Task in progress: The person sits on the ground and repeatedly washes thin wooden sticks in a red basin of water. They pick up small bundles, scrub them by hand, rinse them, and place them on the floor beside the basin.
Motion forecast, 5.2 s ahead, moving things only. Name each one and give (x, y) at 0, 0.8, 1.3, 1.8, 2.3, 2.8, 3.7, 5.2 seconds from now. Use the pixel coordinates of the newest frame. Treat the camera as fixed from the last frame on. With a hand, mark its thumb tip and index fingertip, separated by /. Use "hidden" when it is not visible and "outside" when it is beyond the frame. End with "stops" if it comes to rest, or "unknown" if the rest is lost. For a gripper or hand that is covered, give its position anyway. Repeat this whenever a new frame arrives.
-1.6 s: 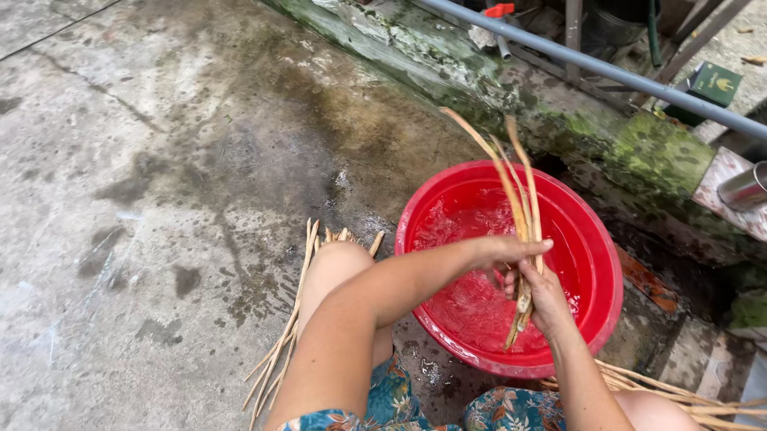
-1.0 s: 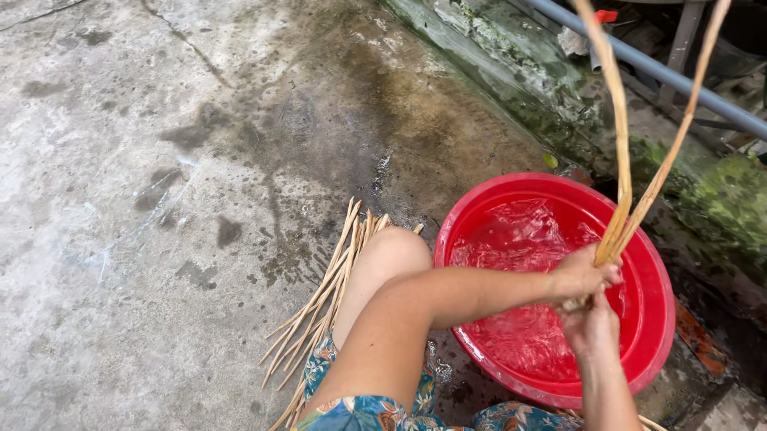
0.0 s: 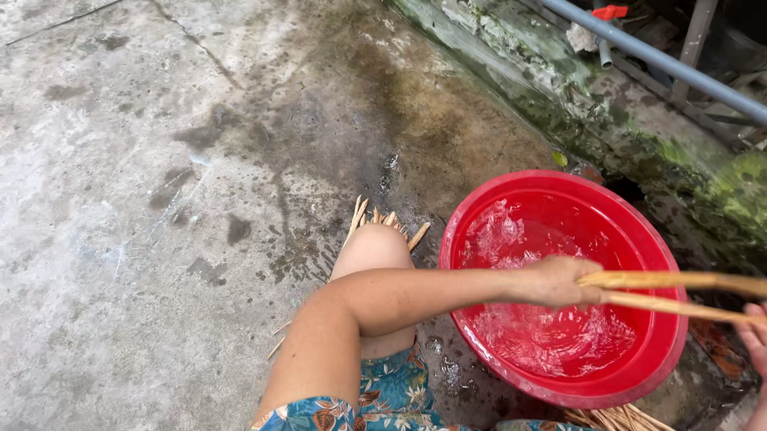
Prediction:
small bundle of thin wooden sticks: (659, 291) (632, 288) (585, 258) (625, 334) (573, 254) (584, 293) (600, 293) (587, 291)
left hand: (599, 299)/(598, 299) (603, 324)/(596, 328) (570, 271)/(572, 275) (585, 359)/(565, 357) (559, 265)/(552, 269) (588, 289)/(581, 296) (593, 318)/(597, 311) (565, 337)/(547, 344)
right hand: (765, 304)/(723, 309) (628, 276)/(619, 267) (641, 280)/(624, 270) (655, 306)/(646, 300) (677, 301)/(638, 292) (672, 344)/(666, 341) (610, 296)/(594, 295) (590, 290)/(582, 283)

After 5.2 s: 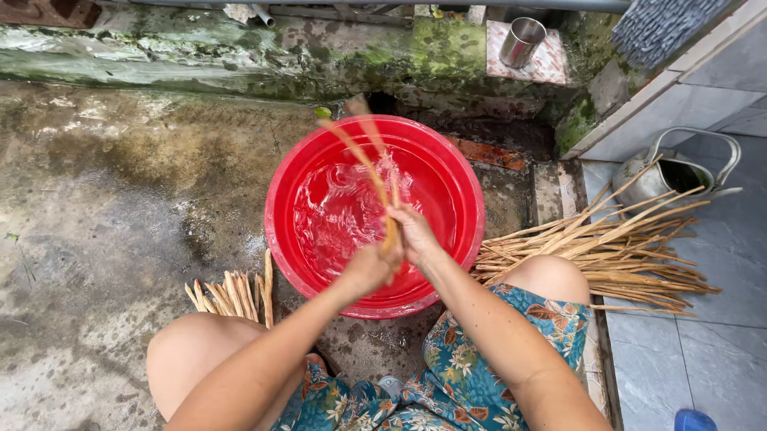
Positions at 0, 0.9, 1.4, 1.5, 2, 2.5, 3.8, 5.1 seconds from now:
small bundle of thin wooden sticks: (386, 204) (390, 200) (381, 205) (361, 184) (421, 195) (427, 192) (362, 186) (378, 201)
left hand: (399, 249)/(396, 264) (392, 231)/(398, 252) (359, 218)/(367, 212) (347, 210)/(357, 206) (385, 257)/(385, 258) (398, 257)/(397, 251) (365, 215)/(369, 206) (365, 240)/(370, 254)
right hand: (387, 202)/(382, 200) (376, 208)/(371, 202) (482, 178)/(454, 183) (453, 175)/(422, 187) (405, 197)/(395, 203) (422, 191)/(407, 192) (392, 200)/(370, 213) (395, 180)/(378, 189)

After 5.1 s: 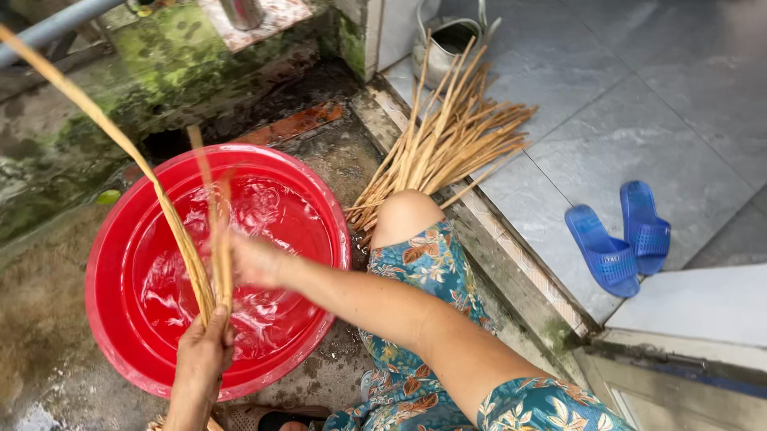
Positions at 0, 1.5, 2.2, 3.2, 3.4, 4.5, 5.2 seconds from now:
small bundle of thin wooden sticks: (204, 263) (259, 261) (211, 252) (267, 241) (284, 263) (241, 262) (209, 278)
left hand: (223, 309)/(241, 315) (229, 359)/(241, 358) (233, 308)/(226, 311) (306, 290)/(307, 297) (273, 319)/(270, 329) (277, 294)/(280, 304) (278, 310)/(276, 306)
right hand: (204, 230)/(197, 251) (298, 147)/(286, 161) (250, 315)/(243, 292) (275, 236)/(276, 233) (283, 216)/(271, 212) (245, 298)/(258, 283) (215, 293)/(214, 299)

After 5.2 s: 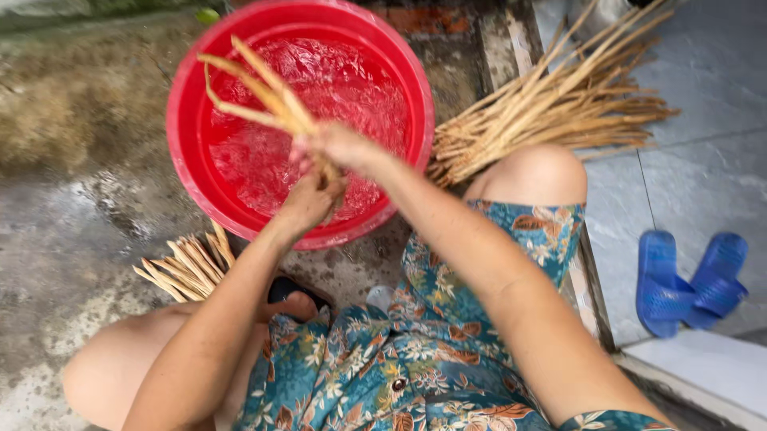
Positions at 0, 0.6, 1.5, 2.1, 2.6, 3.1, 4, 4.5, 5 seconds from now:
small bundle of thin wooden sticks: hidden hidden hidden hidden hidden (203, 315) (107, 306) (159, 152) (334, 98)
left hand: (341, 180)/(337, 179) (273, 142)/(278, 131) (187, 174)/(185, 168) (141, 182)/(142, 173) (104, 303)/(105, 298) (234, 304)/(195, 322) (124, 305)/(121, 302) (215, 153)/(219, 141) (262, 151)/(260, 140)

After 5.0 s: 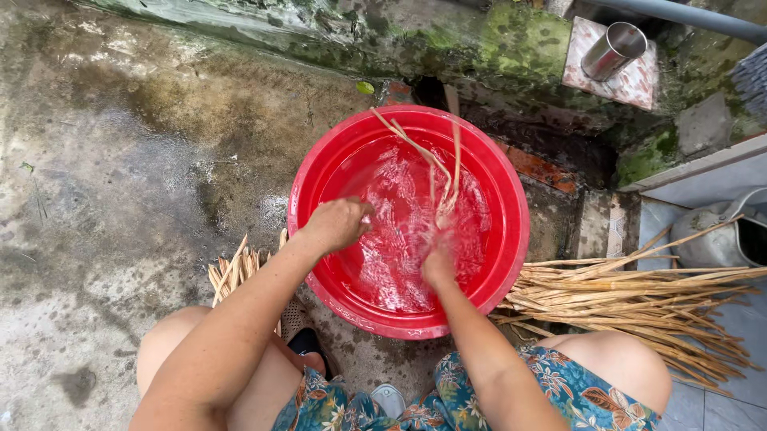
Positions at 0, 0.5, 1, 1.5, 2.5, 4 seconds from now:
small bundle of thin wooden sticks: (443, 204) (407, 215) (363, 202) (345, 191) (391, 176) (502, 241)
left hand: (369, 229)/(370, 216) (398, 223)/(388, 245) (348, 138)/(357, 142) (272, 111)/(292, 118) (369, 160)/(386, 165) (457, 283)/(456, 299)
right hand: (429, 243)/(438, 229) (389, 229)/(385, 221) (395, 274)/(396, 270) (430, 254)/(426, 266) (417, 255)/(403, 259) (523, 210)/(508, 205)

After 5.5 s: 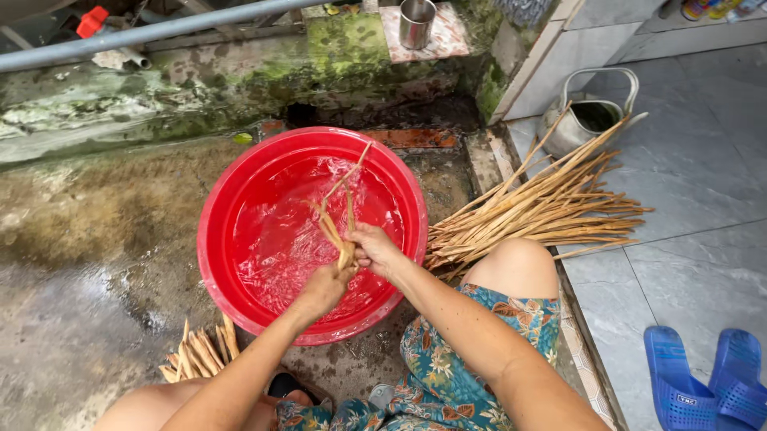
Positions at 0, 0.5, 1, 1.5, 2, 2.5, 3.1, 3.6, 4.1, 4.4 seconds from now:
small bundle of thin wooden sticks: (340, 233) (307, 226) (341, 238) (259, 202) (372, 253) (232, 190) (373, 262) (283, 210) (372, 260) (313, 248)
left hand: (353, 267)/(356, 279) (285, 252)/(291, 245) (355, 284)/(341, 291) (253, 238)/(264, 239) (346, 285)/(353, 301) (216, 235)/(235, 240) (356, 298)/(358, 318) (287, 268)/(297, 265) (349, 303)/(347, 308) (285, 280)/(296, 280)
right hand: (345, 231)/(342, 232) (411, 191)/(406, 197) (346, 229)/(333, 231) (382, 198)/(369, 210) (389, 208)/(380, 207) (392, 194)/(369, 209) (385, 208)/(375, 214) (342, 214)/(320, 223) (375, 217)/(368, 219) (402, 209)/(384, 218)

